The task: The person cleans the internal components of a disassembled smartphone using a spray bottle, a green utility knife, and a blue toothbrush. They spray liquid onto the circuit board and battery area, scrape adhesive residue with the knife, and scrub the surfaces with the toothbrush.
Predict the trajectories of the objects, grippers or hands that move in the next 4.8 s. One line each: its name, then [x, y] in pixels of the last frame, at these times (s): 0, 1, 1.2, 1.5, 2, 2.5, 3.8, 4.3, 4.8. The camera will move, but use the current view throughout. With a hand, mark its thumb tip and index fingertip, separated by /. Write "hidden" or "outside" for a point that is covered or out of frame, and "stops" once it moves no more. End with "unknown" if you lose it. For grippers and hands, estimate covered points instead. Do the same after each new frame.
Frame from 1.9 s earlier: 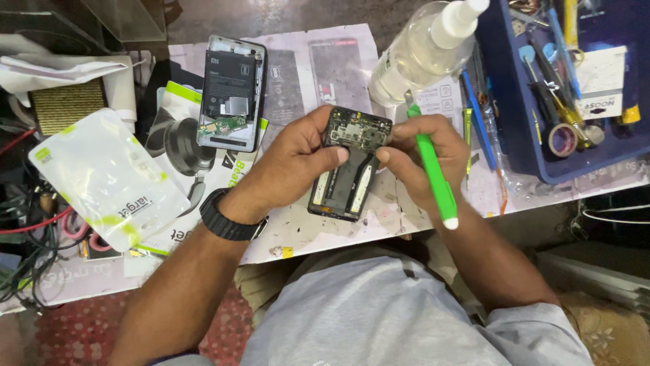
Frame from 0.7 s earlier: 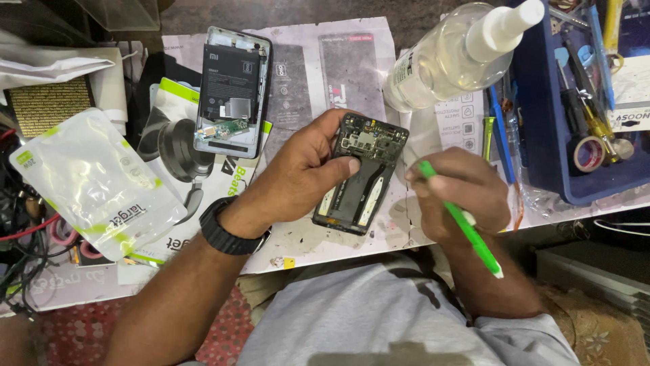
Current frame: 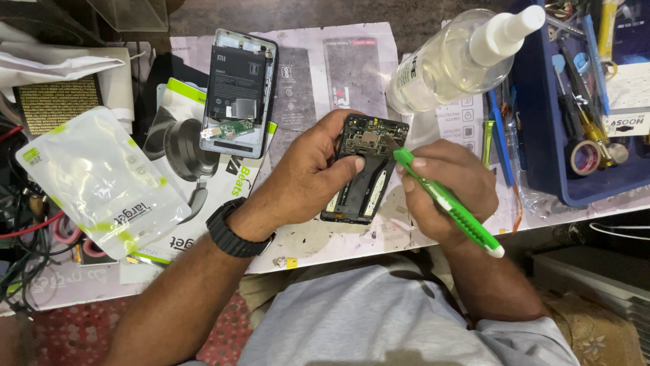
green utility knife: [448, 201] [443, 200] [436, 200] [445, 187] [453, 165] [456, 162] [468, 180] [396, 211] [395, 209]
small metal shield plate: [366, 139] [364, 136] [365, 134] [364, 130] [363, 128] [362, 129] [348, 158] [346, 158] [353, 151]
right hand: [407, 169]/[421, 158] [405, 170]/[412, 159] [402, 167]/[410, 156] [402, 166]/[413, 151] [413, 161]/[419, 141] [418, 161]/[422, 138] [435, 172]/[444, 140] [366, 183]/[371, 180] [364, 156]/[380, 179]

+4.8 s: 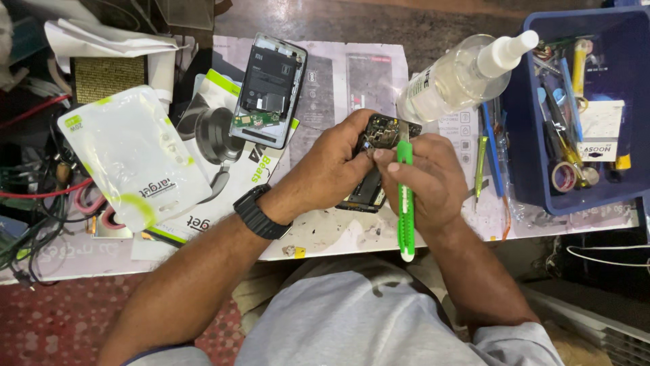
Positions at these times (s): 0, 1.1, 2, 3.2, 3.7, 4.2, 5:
opened smartphone with circuit board: [375, 164] [373, 165] [379, 184] [380, 166] [381, 166] [372, 174] [379, 167]
green utility knife: [405, 195] [447, 178] [319, 110] [447, 180] [447, 185] [409, 192] [456, 179]
small metal shield plate: [369, 148] hidden hidden [283, 97] stops
left hand: [377, 153]/[387, 130] [378, 157]/[381, 136] [379, 168]/[380, 157] [373, 170]/[394, 138] [371, 170]/[394, 141] [368, 173]/[389, 155] [377, 160]/[391, 147]
right hand: [379, 152]/[396, 166] [422, 142]/[450, 136] [309, 96]/[292, 82] [405, 180]/[433, 152] [403, 179]/[441, 155] [388, 183]/[404, 178] [419, 172]/[456, 150]

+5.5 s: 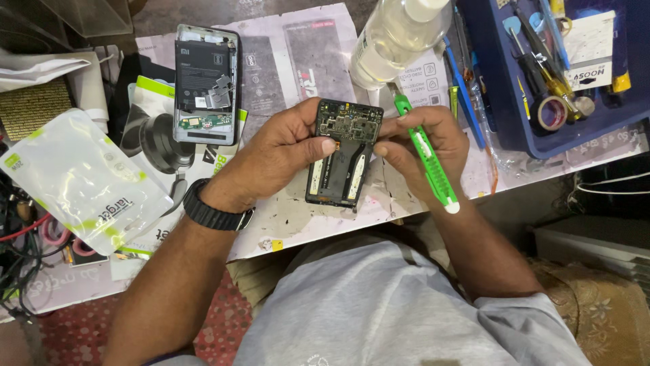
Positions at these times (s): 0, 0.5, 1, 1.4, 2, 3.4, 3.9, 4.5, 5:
opened smartphone with circuit board: [343, 153] [343, 153] [343, 155] [344, 154] [343, 154] [327, 133] [326, 133] [324, 135] [322, 123]
green utility knife: [426, 151] [423, 154] [422, 156] [423, 155] [422, 156] [419, 159] [445, 145] [401, 151] [418, 142]
left hand: [334, 145]/[349, 127] [334, 146]/[350, 127] [334, 146]/[350, 125] [335, 144]/[350, 124] [333, 143]/[349, 123] [307, 134]/[327, 90] [313, 128]/[331, 92] [317, 127]/[336, 97] [305, 111]/[318, 79]
right hand: [381, 146]/[402, 122] [380, 147]/[400, 123] [381, 145]/[400, 124] [381, 146]/[400, 125] [381, 143]/[401, 125] [385, 146]/[401, 130] [427, 130]/[434, 113] [437, 112]/[433, 91] [408, 148]/[417, 125]

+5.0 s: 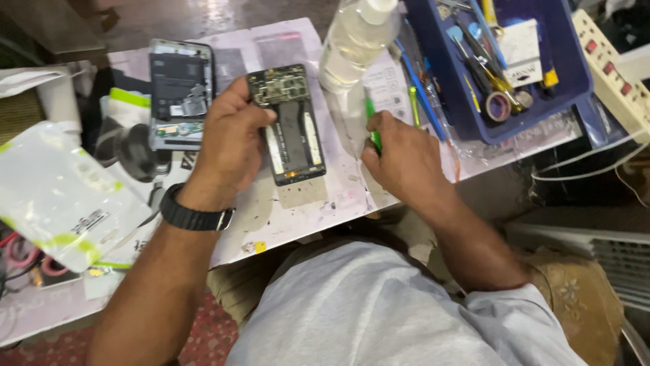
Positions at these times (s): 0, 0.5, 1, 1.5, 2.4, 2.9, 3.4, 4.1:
opened smartphone with circuit board: [287, 124] [293, 124] [289, 123] [285, 109] [291, 112] [289, 110] [290, 114] [293, 123]
green utility knife: [374, 130] [415, 121] [394, 148] stops
clear spray bottle: [357, 43] [357, 43] [357, 43] [369, 68] [381, 87] [377, 81] [401, 169] [377, 122]
left hand: [271, 114]/[279, 84] [276, 114]/[291, 90] [277, 114]/[287, 83] [274, 97]/[282, 60] [280, 100]/[290, 73] [279, 99]/[288, 72] [279, 101]/[289, 75] [283, 113]/[296, 82]
right hand: [369, 142]/[374, 120] [404, 127]/[417, 100] [392, 71]/[443, 11] [360, 100]/[376, 23] [376, 119]/[388, 41] [365, 106]/[410, 33] [424, 164]/[402, 46] [353, 150]/[380, 70]

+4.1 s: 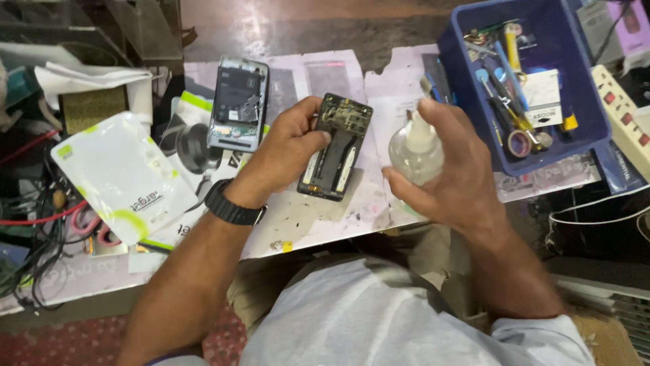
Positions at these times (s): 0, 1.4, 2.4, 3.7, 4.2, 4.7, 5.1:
opened smartphone with circuit board: [335, 147] [334, 155] [332, 152] [333, 146] [345, 160] [337, 148] [335, 160]
clear spray bottle: [416, 149] [398, 146] [419, 150] [380, 71] stops
blue toothbrush: [435, 91] [435, 91] [435, 91] [435, 91] [435, 91] [441, 113] [424, 143]
left hand: [328, 138]/[342, 114] [329, 143]/[343, 123] [327, 143]/[342, 121] [330, 132]/[340, 109] [341, 150]/[353, 129] [332, 144]/[341, 128] [336, 154]/[345, 135]
right hand: [389, 173]/[426, 108] [371, 163]/[390, 100] [392, 166]/[420, 108] unknown

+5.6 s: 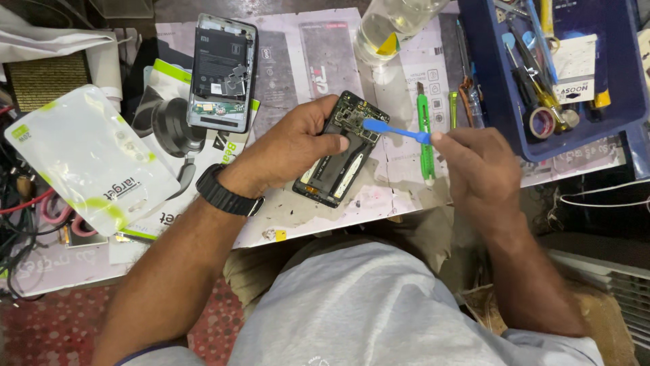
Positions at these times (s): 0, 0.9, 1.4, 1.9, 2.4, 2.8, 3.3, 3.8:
blue toothbrush: [411, 133] [385, 140] [389, 125] [385, 135] [399, 114] [401, 108] [413, 111] [394, 124]
left hand: [348, 146]/[364, 127] [349, 150]/[354, 138] [350, 149]/[356, 137] [350, 149]/[357, 137] [351, 150]/[355, 137] [349, 148]/[357, 133] [349, 144]/[362, 123] [350, 146]/[361, 126]
right hand: [447, 152]/[435, 139] [432, 148]/[420, 137] [427, 143]/[416, 132] [425, 152]/[414, 140] [435, 138]/[425, 124] [434, 134]/[425, 121] [434, 135]/[423, 123] [429, 132]/[415, 123]

